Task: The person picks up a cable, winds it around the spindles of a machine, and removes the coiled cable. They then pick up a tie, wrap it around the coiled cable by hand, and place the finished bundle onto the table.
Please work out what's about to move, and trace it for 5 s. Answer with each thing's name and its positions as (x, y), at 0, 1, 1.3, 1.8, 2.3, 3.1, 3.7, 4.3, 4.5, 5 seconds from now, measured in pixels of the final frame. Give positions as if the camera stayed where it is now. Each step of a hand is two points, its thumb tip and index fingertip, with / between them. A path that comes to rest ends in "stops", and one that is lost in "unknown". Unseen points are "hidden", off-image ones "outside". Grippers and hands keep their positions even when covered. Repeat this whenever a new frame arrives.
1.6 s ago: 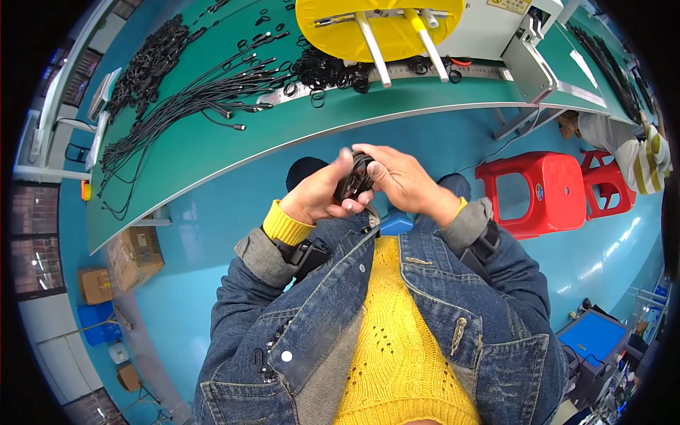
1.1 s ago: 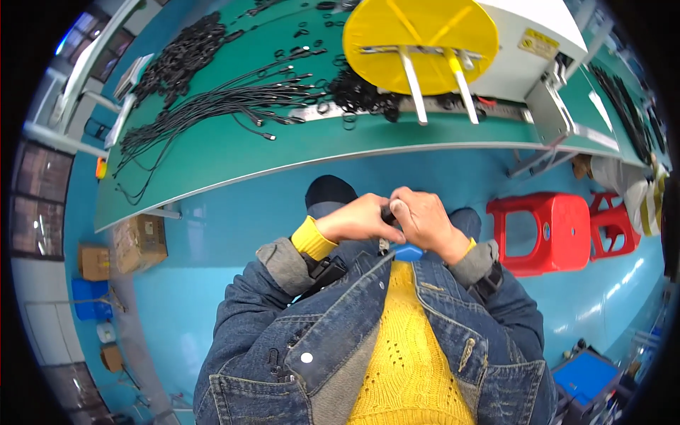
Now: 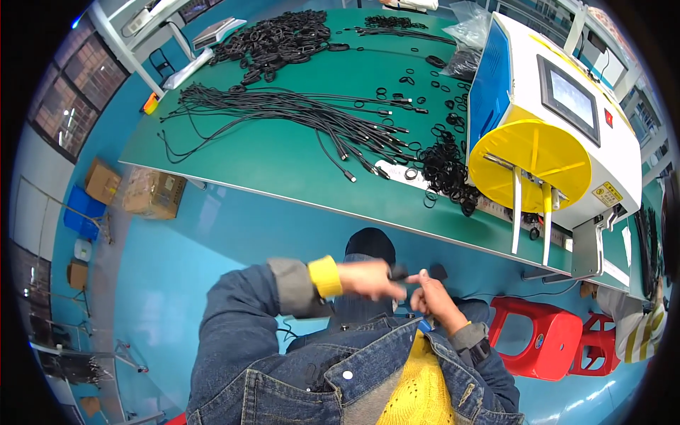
black cable: hidden (318, 86) (460, 227) (513, 183) (511, 177) (519, 207) (536, 215) (527, 214) (525, 219) (528, 234)
left hand: (400, 290)/(392, 285) (336, 92)/(338, 87) (450, 226)/(460, 217) (512, 189)/(513, 189) (501, 181)/(505, 178) (490, 211)/(501, 196) (520, 230)/(530, 204) (521, 226)/(527, 178) (518, 223)/(527, 195) (522, 244)/(524, 227)
right hand: (419, 276)/(407, 288) (430, 298)/(427, 295) (512, 288)/(536, 279) (540, 222)/(548, 217) (536, 235)/(537, 234) (499, 280)/(499, 279) (520, 250)/(521, 250) (517, 230)/(555, 193) (510, 232)/(538, 208) (519, 240)/(536, 229)

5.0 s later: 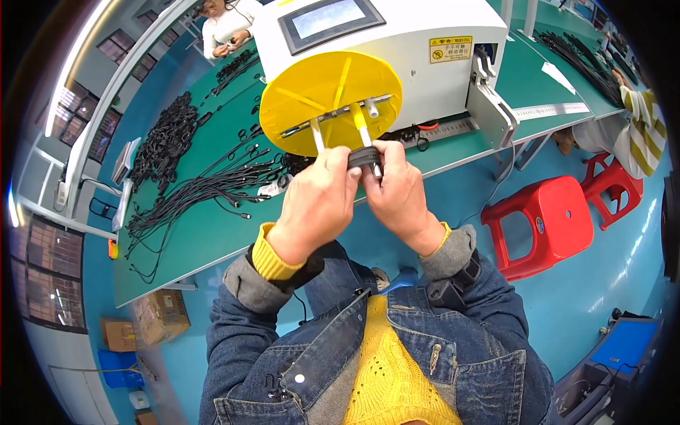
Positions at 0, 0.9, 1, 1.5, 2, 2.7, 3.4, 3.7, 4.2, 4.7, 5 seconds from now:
black cable: (362, 157) (368, 265) (368, 266) (366, 269) (365, 272) (371, 263) (339, 255) (309, 237) (303, 217) (349, 242) (343, 239)
black loop tie: hidden (305, 186) (305, 186) (305, 186) (305, 186) (305, 186) (305, 186) (311, 203) (324, 238) (350, 237) hidden
left hand: (356, 172)/(346, 157) (386, 241)/(386, 262) (385, 244)/(384, 263) (384, 272)/(372, 281) (381, 277)/(374, 287) (381, 275)/(375, 282) (353, 268)/(353, 270) (325, 236)/(324, 240) (323, 219)/(323, 221) (365, 257)/(363, 255) (366, 254)/(364, 240)
right hand: (365, 167)/(373, 146) (378, 248)/(383, 242) (379, 248)/(384, 243) (379, 256)/(379, 248) (377, 260)/(375, 255) (380, 256)/(378, 250) (345, 248)/(342, 241) (312, 196)/(311, 189) (338, 240)/(335, 244) (363, 250)/(347, 225) (359, 240)/(350, 216)

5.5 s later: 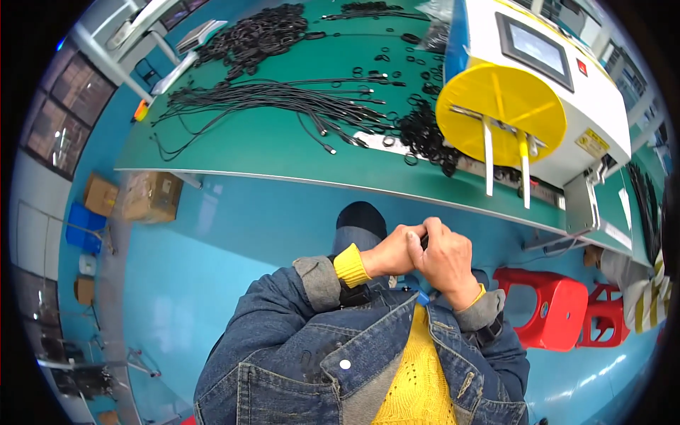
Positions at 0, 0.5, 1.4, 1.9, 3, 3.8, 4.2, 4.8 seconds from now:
black cable: (423, 241) (353, 155) hidden hidden hidden hidden hidden hidden
black cable: hidden hidden (278, 72) (414, 176) (481, 130) (494, 151) (508, 156) (503, 162)
left hand: (430, 253)/(431, 240) (360, 173)/(356, 176) (281, 75)/(282, 71) (401, 175)/(406, 171) (471, 134)/(475, 126) (464, 157)/(469, 142) (485, 176)/(492, 155) (492, 164)/(494, 123)
right hand: (408, 238)/(427, 228) (425, 256)/(420, 265) (433, 266)/(432, 261) (509, 242)/(529, 218) (510, 199)/(512, 200) unknown

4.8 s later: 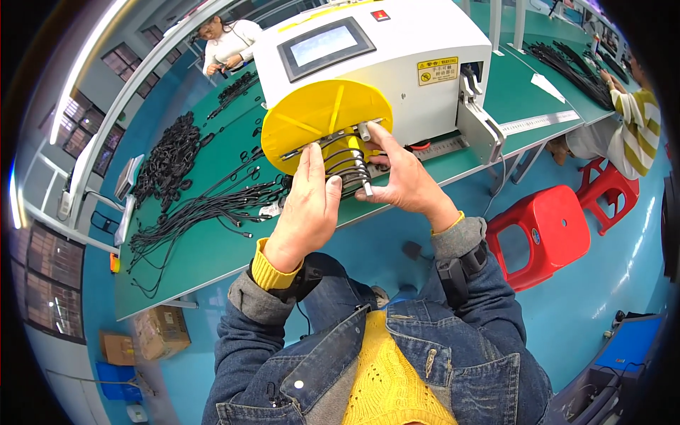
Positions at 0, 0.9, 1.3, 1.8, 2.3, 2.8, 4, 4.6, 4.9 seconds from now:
black cable: (345, 167) (378, 233) (368, 266) (368, 267) (375, 284) (365, 281) (365, 230) (348, 190) (345, 182)
black loop tie: (414, 162) (414, 162) (414, 162) (414, 162) (414, 162) (414, 162) (415, 158) (403, 175) (397, 184)
left hand: (331, 178)/(313, 145) (375, 251)/(361, 240) (382, 249)/(388, 261) (385, 262)/(377, 274) (387, 303)/(386, 294) (378, 297)/(381, 283) (380, 232)/(380, 238) (366, 190)/(366, 193) (358, 183)/(356, 188)
right hand: (355, 195)/(369, 123) (379, 231)/(385, 215) (376, 255)/(379, 244) (375, 258)/(379, 248) (378, 273)/(379, 265) (371, 273)/(369, 262) (414, 162)/(417, 159) (386, 183)/(386, 183) (400, 182)/(400, 185)

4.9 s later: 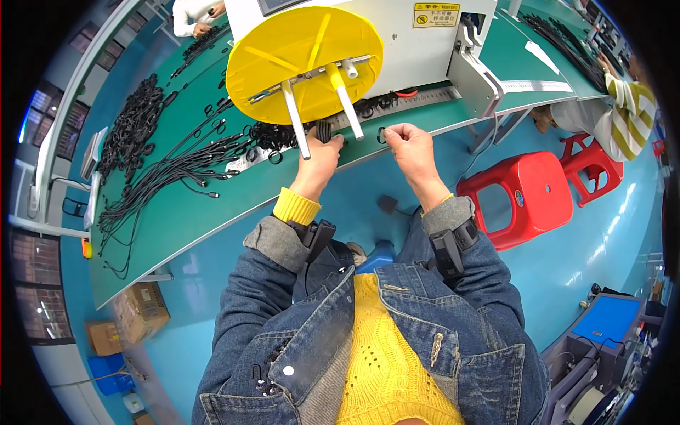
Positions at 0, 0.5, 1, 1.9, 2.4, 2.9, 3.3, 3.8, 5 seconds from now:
black cable: (323, 133) (325, 181) (337, 211) (335, 214) (346, 227) (345, 223) (262, 196) (184, 171) hidden
black loop tie: (381, 135) (345, 178) (356, 189) (332, 214) hidden hidden hidden hidden hidden
left hand: (338, 134)/(334, 139) (344, 181)/(344, 186) (353, 222)/(352, 225) (340, 216)/(360, 215) (341, 196)/(364, 224) (360, 246)/(365, 238) (360, 225)/(356, 222) (201, 185)/(211, 189) (144, 179)/(142, 179)
right hand: (385, 133)/(384, 136) (352, 181)/(347, 183) (365, 198)/(348, 183) (360, 219)/(356, 204) (360, 216)/(365, 208) (354, 225)/(358, 212) (339, 207)/(352, 205) (346, 232)/(363, 238) (359, 243)/(365, 240)

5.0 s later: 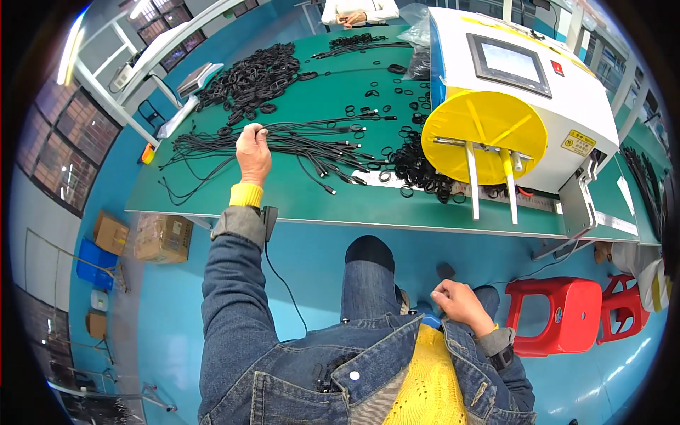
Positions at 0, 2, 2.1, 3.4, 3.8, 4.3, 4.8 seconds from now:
black cable: (261, 129) (465, 150) (464, 150) (497, 170) (489, 175) (491, 186) (489, 253)
left hand: (266, 132)/(264, 131) (460, 151)/(460, 147) (459, 152)/(459, 147) (476, 191)/(487, 168) (478, 184)/(479, 145) (484, 193)/(484, 168) (484, 264)/(479, 250)
right hand: (434, 295)/(438, 295) (508, 181)/(513, 188) (509, 185)/(514, 193) (492, 228)/(497, 239) (486, 195)/(512, 177) (477, 202)/(498, 170) (484, 248)/(501, 238)

